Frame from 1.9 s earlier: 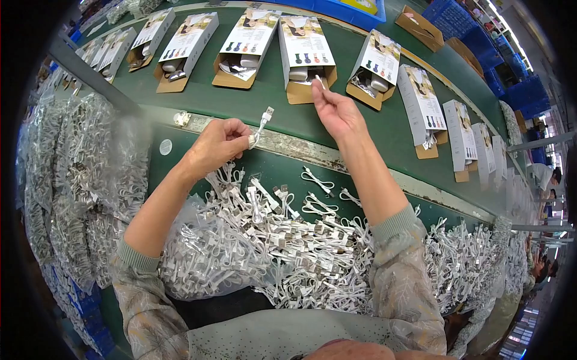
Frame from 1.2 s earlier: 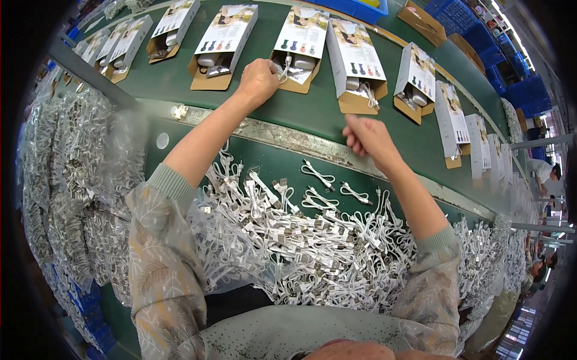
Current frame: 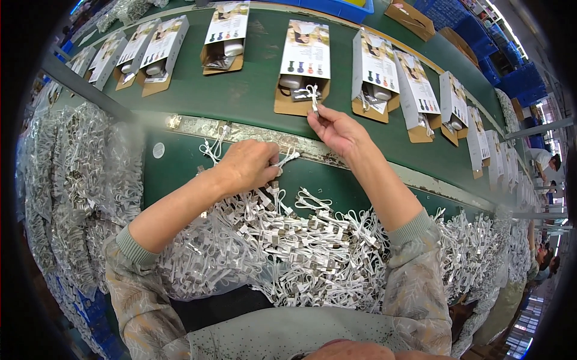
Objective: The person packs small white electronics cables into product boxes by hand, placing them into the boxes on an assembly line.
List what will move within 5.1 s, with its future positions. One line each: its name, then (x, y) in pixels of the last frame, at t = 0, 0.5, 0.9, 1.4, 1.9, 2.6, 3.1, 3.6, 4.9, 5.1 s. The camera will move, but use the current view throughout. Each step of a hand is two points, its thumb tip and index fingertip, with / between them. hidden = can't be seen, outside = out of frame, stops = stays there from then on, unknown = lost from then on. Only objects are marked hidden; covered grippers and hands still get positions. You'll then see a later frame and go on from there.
white USB cable: (287, 159) (243, 60) hidden hidden hidden hidden hidden hidden hidden hidden
white USB cable: (313, 201) (313, 201) (292, 173) (289, 158) (284, 155) (307, 85) hidden hidden hidden hidden
white USB cable: hidden hidden hidden hidden (232, 141) (187, 67) (199, 69) (213, 71) hidden hidden
white USB cable: hidden hidden hidden hidden hidden hidden hidden (217, 153) (253, 87) (351, 114)
white USB cable: hidden hidden hidden hidden hidden hidden hidden (198, 168) (211, 58) hidden
left hand: (275, 171)/(269, 165) (248, 70)/(245, 74) (261, 137)/(264, 124) (243, 165)/(250, 142) (237, 148)/(239, 144) (192, 82)/(194, 79) (215, 77)/(217, 75) (189, 179)/(193, 167) (204, 66)/(204, 66) (294, 79)/(293, 80)
right hand: (318, 104)/(315, 107) (317, 155)/(321, 166) (290, 183)/(299, 173) (282, 150)/(285, 151) (259, 147)/(266, 147) (280, 85)/(286, 86) (289, 167)/(314, 167) (216, 156)/(223, 159) (245, 90)/(249, 82) (343, 164)/(352, 158)

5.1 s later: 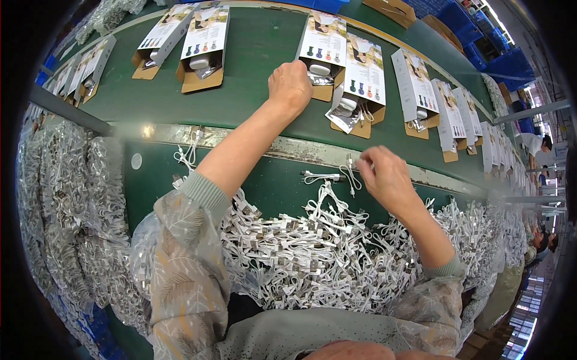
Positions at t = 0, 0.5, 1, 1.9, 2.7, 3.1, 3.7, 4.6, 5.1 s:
white USB cable: (350, 176) (377, 170) (331, 92) hidden hidden hidden hidden hidden hidden
white USB cable: (321, 176) (321, 176) (341, 143) hidden hidden hidden hidden hidden hidden
white USB cable: hidden hidden hidden (302, 192) (151, 134) (149, 89) hidden hidden hidden
white USB cable: hidden hidden hidden hidden (210, 159) (183, 162) (163, 147) hidden hidden
white USB cable: hidden hidden hidden hidden hidden hidden hidden (255, 109) (210, 104)
left hand: (302, 78)/(300, 79) (399, 172)/(396, 162) (323, 154)/(316, 157) (294, 201)/(305, 164) (146, 154)/(145, 160) (148, 98)/(145, 107) (150, 151)/(151, 148) (229, 176)/(240, 162) (175, 186)/(175, 187)
right hand: (360, 164)/(368, 158) (424, 185)/(427, 181) (372, 105)/(376, 107) (327, 211)/(333, 203) (204, 163)/(208, 160) (185, 170)/(191, 161) (209, 157)/(219, 147) (265, 124)/(269, 127) (225, 112)/(230, 117)

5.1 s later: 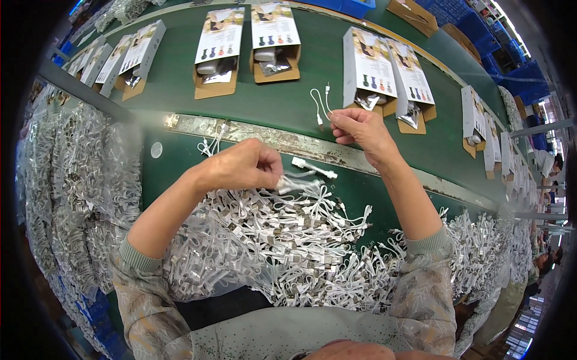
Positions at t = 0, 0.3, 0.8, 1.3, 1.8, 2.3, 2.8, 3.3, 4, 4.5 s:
white USB cable: (321, 103) (302, 86) (332, 69) hidden hidden hidden hidden hidden hidden hidden
white USB cable: (298, 184) (277, 147) (255, 120) (341, 84) (391, 112) (391, 112) (391, 112) hidden hidden hidden
white USB cable: hidden hidden hidden (307, 127) (367, 151) (274, 84) (274, 145) hidden hidden hidden
white USB cable: (314, 167) (314, 167) (314, 167) (314, 167) (314, 167) (338, 170) (261, 217) (54, 294) hidden hidden
white USB cable: hidden hidden hidden hidden hidden hidden hidden (186, 169) (186, 169) (171, 181)
left hand: (276, 182)/(273, 183) (256, 153)/(254, 155) (242, 129)/(238, 133) (320, 86)/(322, 86) (353, 145)/(360, 130) (266, 104)/(253, 118) (187, 208)/(189, 202) (72, 256)/(66, 241) (63, 222)/(56, 208) (74, 233)/(67, 223)
right hand: (331, 115)/(329, 119) (312, 94)/(313, 102) (307, 93)/(308, 81) (314, 132)/(317, 128) (379, 153)/(377, 153) (344, 170)/(349, 167) (289, 165)/(301, 167) (112, 235)/(125, 235) (80, 199)/(75, 188) (92, 209)/(98, 207)

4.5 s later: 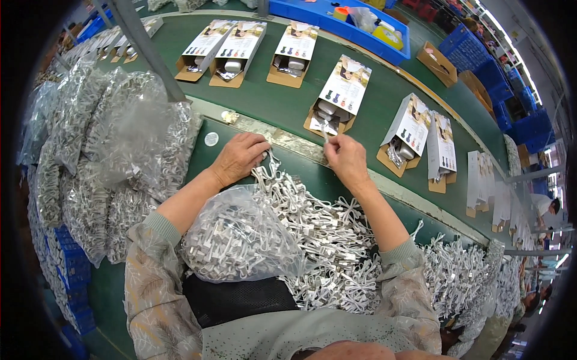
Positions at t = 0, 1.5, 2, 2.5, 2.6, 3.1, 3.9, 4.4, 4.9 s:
white USB cable: (270, 157) (366, 105) (401, 121) (401, 121) (401, 121) (401, 121) hidden hidden hidden
white USB cable: hidden hidden hidden (390, 174) (379, 175) (333, 142) (264, 138) (264, 112) (304, 69)
white USB cable: hidden hidden hidden hidden hidden (303, 122) (248, 128) (257, 105) (244, 57)
left hand: (260, 158)/(268, 146) (378, 116)/(373, 109) (359, 139)/(359, 132) (376, 107)/(376, 104) (376, 103)/(376, 100) (300, 121)/(303, 113) (238, 125)/(240, 126) (250, 106)/(249, 111) (239, 65)/(238, 69)
right hand: (326, 144)/(330, 145) (421, 126)/(422, 129) (394, 143)/(394, 138) (393, 184)/(396, 170) (383, 187)/(382, 171) (336, 150)/(338, 146) (271, 135)/(270, 138) (255, 113)/(259, 117) (300, 70)/(300, 77)

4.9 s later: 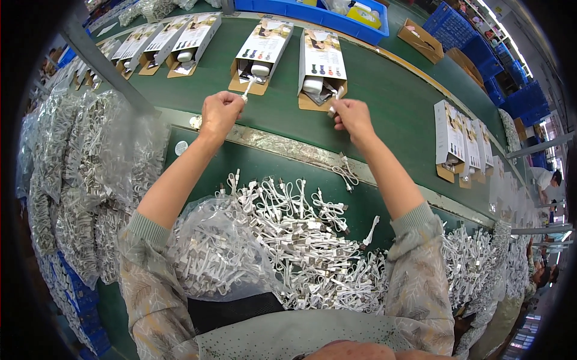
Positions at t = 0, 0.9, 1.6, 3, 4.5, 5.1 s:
white USB cable: (345, 173) (345, 173) (454, 206) (502, 182) hidden hidden
white USB cable: hidden hidden (491, 230) (494, 167) hidden hidden
white USB cable: hidden hidden hidden (483, 225) (487, 165) hidden
white USB cable: hidden hidden hidden hidden (464, 229) (471, 203)
left hand: (242, 101)/(241, 106) (349, 130)/(346, 126) (477, 233)/(476, 231) (484, 222)/(482, 214) (475, 160)/(473, 150) (463, 225)/(461, 222)
right hand: (330, 101)/(330, 111) (383, 144)/(386, 143) (482, 216)/(481, 214) (487, 226)/(486, 220) (485, 170)/(485, 167) (481, 211)/(479, 209)

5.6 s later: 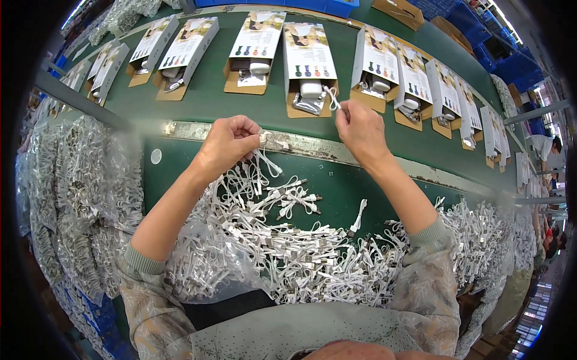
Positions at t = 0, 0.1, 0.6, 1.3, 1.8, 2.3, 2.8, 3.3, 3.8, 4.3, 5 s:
white USB cable: (332, 97) (335, 92) (348, 106) hidden hidden hidden hidden hidden hidden hidden hidden
white USB cable: (268, 163) (269, 157) (264, 151) (314, 78) hidden hidden hidden hidden hidden hidden hidden
white USB cable: (261, 139) (261, 134) (256, 133) (235, 81) hidden hidden hidden hidden hidden hidden hidden
white USB cable: hidden hidden hidden (255, 195) (255, 195) (236, 194) (239, 70) hidden hidden hidden hidden
white USB cable: hidden hidden hidden hidden (225, 177) (202, 147) (188, 144) (174, 149) (190, 93) hidden hidden
white USB cable: hidden hidden hidden hidden hidden hidden hidden hidden (144, 127) (156, 68) hidden
white USB cable: hidden hidden hidden hidden hidden hidden hidden hidden hidden (156, 175) (143, 176)
left hand: (259, 139)/(257, 139) (258, 133)/(255, 133) (241, 126)/(242, 126) (232, 85)/(230, 73) (215, 185)/(215, 176) (188, 153)/(188, 156) (178, 159)/(179, 154) (162, 162)/(162, 158) (133, 118)/(139, 113) (156, 77)/(155, 72) (144, 131)/(142, 126)
right hand: (339, 114)/(341, 110) (340, 102)/(343, 101) (281, 142)/(277, 147) (317, 71)/(315, 75) (271, 122)/(276, 134) (229, 188)/(236, 193) (228, 75)/(229, 81) (189, 138)/(177, 126) (193, 106)/(194, 110) (163, 120)/(169, 120) (143, 175)/(147, 170)

